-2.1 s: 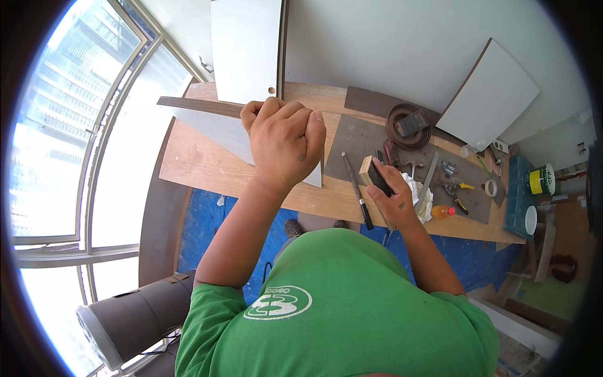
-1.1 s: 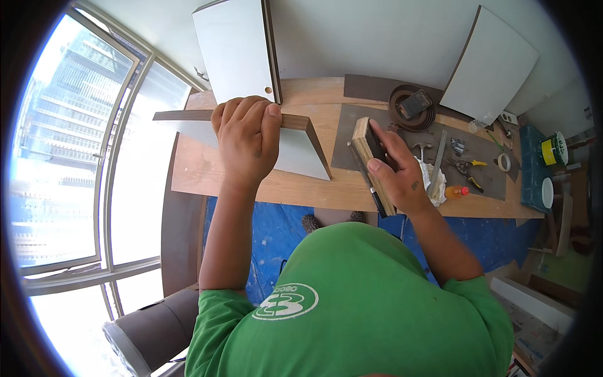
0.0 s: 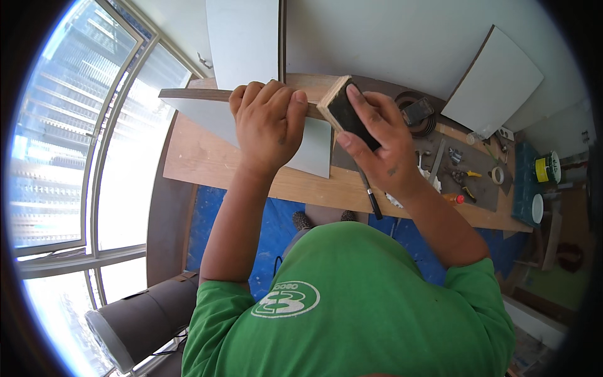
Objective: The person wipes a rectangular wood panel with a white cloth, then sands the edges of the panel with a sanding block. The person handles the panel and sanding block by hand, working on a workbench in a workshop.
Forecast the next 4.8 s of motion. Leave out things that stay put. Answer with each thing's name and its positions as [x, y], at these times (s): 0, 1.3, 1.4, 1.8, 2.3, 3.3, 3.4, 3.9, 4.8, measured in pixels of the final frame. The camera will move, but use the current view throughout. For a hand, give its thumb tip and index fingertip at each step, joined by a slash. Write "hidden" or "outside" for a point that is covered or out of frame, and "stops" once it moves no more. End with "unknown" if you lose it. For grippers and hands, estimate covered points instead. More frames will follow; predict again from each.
rectangular wood panel with one white face: [253, 124] [239, 124] [239, 125] [237, 126] [238, 125] [255, 114] [256, 113] [253, 108] [258, 119]
wooden sanding block with black sandpaper: [351, 115] [352, 119] [350, 96] [398, 137] [408, 148] [385, 104] [384, 100] [366, 111] [415, 168]
left hand: [300, 92]/[296, 103] [306, 91]/[300, 105] [305, 91]/[299, 104] [314, 96]/[296, 110] [341, 128]/[299, 111] [333, 113]/[321, 76] [334, 114]/[322, 77] [328, 108]/[320, 71] [335, 92]/[329, 81]
right hand: [340, 142]/[348, 91] [341, 136]/[343, 85] [343, 118]/[346, 73] [390, 152]/[397, 109] [402, 151]/[409, 118] [379, 126]/[369, 92] [379, 124]/[367, 90] [370, 128]/[350, 108] [404, 178]/[418, 146]

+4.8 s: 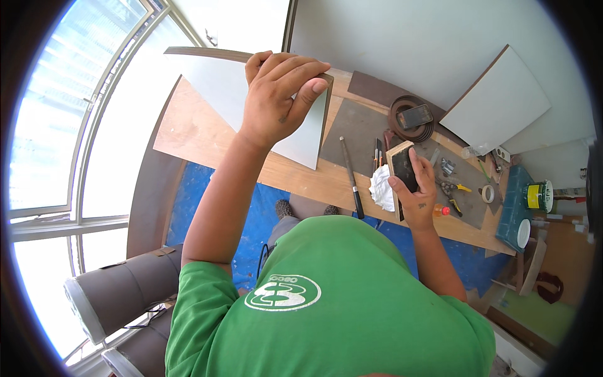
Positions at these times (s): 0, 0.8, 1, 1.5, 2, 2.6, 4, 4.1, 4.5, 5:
rectangular wood panel with one white face: [245, 99] [246, 109] [242, 111] [238, 116] [240, 129] [229, 128] [231, 169] [229, 166] [225, 165] [222, 161]
wooden sanding block with black sandpaper: [402, 172] [397, 177] [394, 178] [386, 179] [396, 180] [389, 181] [346, 150] [309, 126] [157, 114] [162, 129]
left hand: [327, 81]/[323, 69] [303, 80]/[304, 91] [297, 81]/[300, 94] [322, 110]/[294, 115] [226, 84]/[233, 95] [147, 92]/[152, 86] [120, 133]/[130, 125] [118, 133]/[128, 125] [112, 140]/[123, 131] [112, 147]/[124, 132]
right hand: [390, 180]/[409, 149] [387, 186]/[402, 156] [383, 187]/[398, 156] [376, 188]/[389, 158] [386, 184]/[399, 155] [380, 186]/[391, 158] [348, 129]/[333, 120] [306, 99]/[289, 95] [129, 116]/[133, 111] [135, 129]/[136, 123]

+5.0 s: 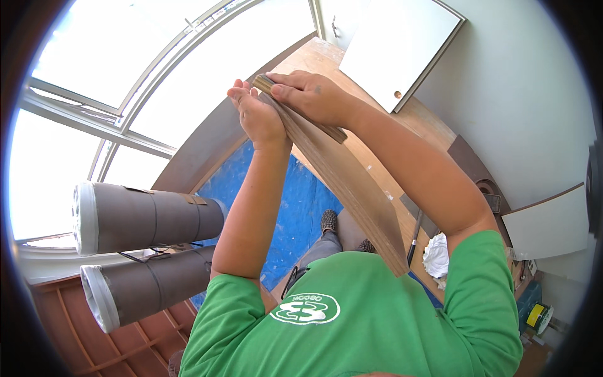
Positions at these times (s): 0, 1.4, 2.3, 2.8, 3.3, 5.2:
rectangular wood panel with one white face: [344, 174] [389, 173] [386, 129] [372, 150] [393, 145] [391, 118]
wooden sanding block with black sandpaper: [300, 107] [472, 226] [463, 261] [463, 251] [460, 256] [468, 226]
left hand: [227, 91]/[241, 80] [365, 138]/[361, 72] [399, 86]/[367, 73] [378, 78]/[360, 38] [397, 74]/[387, 69] [444, 214]/[447, 157]
right hand: [271, 91]/[266, 81] [491, 210]/[481, 199] [482, 251]/[479, 240] [480, 239]/[475, 227] [478, 243]/[471, 232] [461, 227]/[490, 199]

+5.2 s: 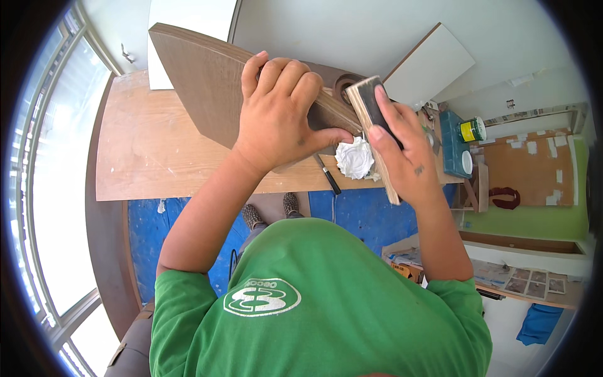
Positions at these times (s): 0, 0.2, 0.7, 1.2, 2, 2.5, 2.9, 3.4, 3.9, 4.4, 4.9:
rectangular wood panel with one white face: [236, 94] [236, 88] [235, 89] [237, 84] [238, 84] [254, 90] [254, 88] [258, 95] [248, 90] [249, 92] [263, 95]
wooden sanding block with black sandpaper: [377, 127] [378, 139] [372, 118] [373, 122] [394, 130] [398, 141] [382, 160] [380, 151] [360, 145] [359, 176] [389, 155]
left hand: [347, 134]/[314, 88] [346, 131]/[313, 86] [346, 133]/[313, 85] [348, 130]/[314, 83] [349, 119]/[321, 97] [353, 116]/[336, 120] [332, 109]/[339, 91] [323, 118]/[328, 73] [339, 130]/[328, 107] [351, 133]/[334, 102] [330, 54]/[300, 63]
right hand: [372, 133]/[378, 93] [371, 138]/[376, 97] [372, 127]/[375, 89] [371, 130]/[375, 89] [398, 115]/[400, 89] [398, 139]/[404, 106] [388, 158]/[384, 122] [378, 131]/[353, 107] [359, 123]/[345, 114] [360, 161]/[352, 150] [389, 158]/[407, 124]

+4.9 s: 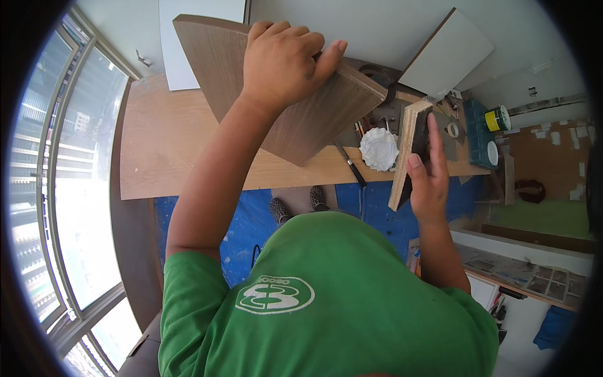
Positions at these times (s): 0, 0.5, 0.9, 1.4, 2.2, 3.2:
rectangular wood panel with one white face: [278, 94] [276, 92] [277, 90] [276, 90] [275, 96] [272, 106]
wooden sanding block with black sandpaper: [411, 151] [404, 110] [401, 121] [415, 101] [408, 107] [405, 134]
left hand: [343, 49]/[313, 60] [342, 34]/[324, 48] [343, 35]/[326, 48] [341, 37]/[323, 50] [335, 42]/[315, 60] [227, 31]/[224, 43]
right hand: [410, 154]/[428, 117] [387, 118]/[416, 86] [387, 125]/[420, 87] [414, 86]/[429, 60] [401, 89]/[411, 63] [402, 121]/[403, 93]

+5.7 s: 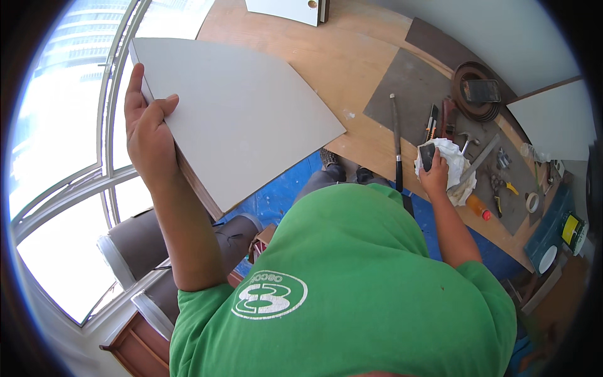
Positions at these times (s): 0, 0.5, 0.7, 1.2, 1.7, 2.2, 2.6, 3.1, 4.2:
rectangular wood panel with one white face: [236, 113] [236, 112] [246, 109] [244, 105] [240, 105] [235, 104] [234, 105] [237, 107] [230, 127]
wooden sanding block with black sandpaper: [428, 158] [443, 179] [465, 196] [456, 229] [480, 180] [473, 180] stops
small orange bottle with red cap: [478, 206] [478, 206] [478, 206] [478, 206] [478, 206] [478, 206] [480, 204] [488, 150] [467, 119]
left hand: [167, 102]/[146, 70] [152, 107]/[140, 76] [149, 103]/[139, 71] [143, 102]/[137, 70] [138, 108]/[137, 77] [138, 118]/[132, 89] [136, 118]/[134, 87] [141, 120]/[135, 88] [166, 148]/[180, 143]
right hand: [422, 169]/[437, 146] [431, 184]/[455, 169] [454, 189]/[478, 191] [458, 220]/[465, 220] [469, 174]/[486, 181] [489, 199]/[482, 211] [482, 196]/[477, 203] [480, 145]/[492, 145] [435, 169]/[442, 161]

